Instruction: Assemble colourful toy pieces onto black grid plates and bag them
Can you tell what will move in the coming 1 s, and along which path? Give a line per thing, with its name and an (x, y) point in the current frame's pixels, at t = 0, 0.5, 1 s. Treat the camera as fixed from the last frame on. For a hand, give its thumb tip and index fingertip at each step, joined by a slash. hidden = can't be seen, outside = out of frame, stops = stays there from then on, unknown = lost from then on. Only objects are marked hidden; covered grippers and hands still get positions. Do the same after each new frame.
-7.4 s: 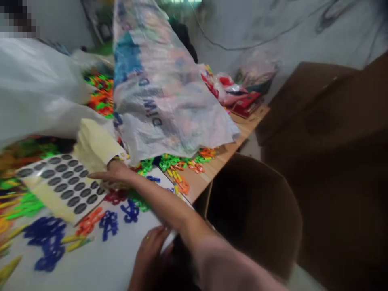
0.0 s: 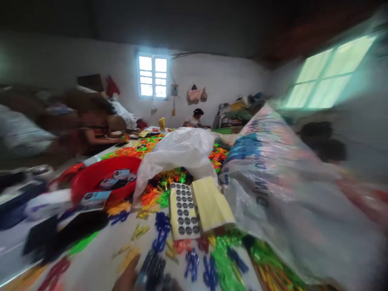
black grid plates with blue label card: hidden (110, 228) (118, 188)

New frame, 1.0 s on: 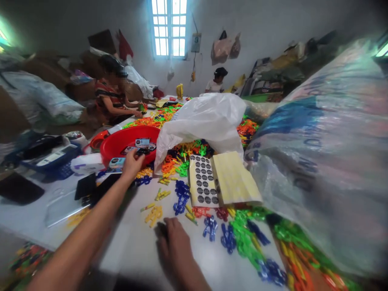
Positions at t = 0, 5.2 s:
right hand: (162, 238)/(162, 222) (207, 173)/(208, 169)

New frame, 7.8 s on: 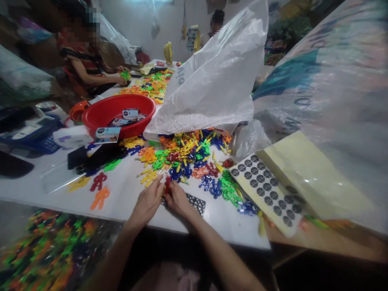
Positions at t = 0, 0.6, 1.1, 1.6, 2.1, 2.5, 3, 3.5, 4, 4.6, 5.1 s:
black grid plate: (187, 203) (182, 208) (181, 204) (179, 207) stops
blue toy figure: hidden (186, 171) (185, 176) (168, 190) hidden hidden hidden (154, 200) hidden hidden hidden
dark red toy figure: hidden (177, 159) (177, 159) (177, 159) (177, 157) (166, 184) (166, 182) (159, 183) (168, 204) hidden hidden
left hand: (164, 184)/(164, 176) (163, 188)/(164, 183) (160, 189)/(159, 183) (163, 193)/(162, 180) (158, 195)/(159, 186) (158, 193)/(157, 183) (157, 190)/(160, 178) (149, 184)/(149, 173) (160, 187)/(163, 178) (160, 196)/(162, 182) (161, 190)/(160, 179)
right hand: (168, 193)/(165, 190) (172, 189)/(169, 187) (179, 185)/(178, 184) (167, 194)/(164, 191) (180, 158)/(176, 158) (172, 183)/(169, 183) (179, 176)/(177, 176) (174, 181)/(174, 182) (164, 212)/(162, 212) (173, 177)/(170, 173) (180, 160)/(177, 158)

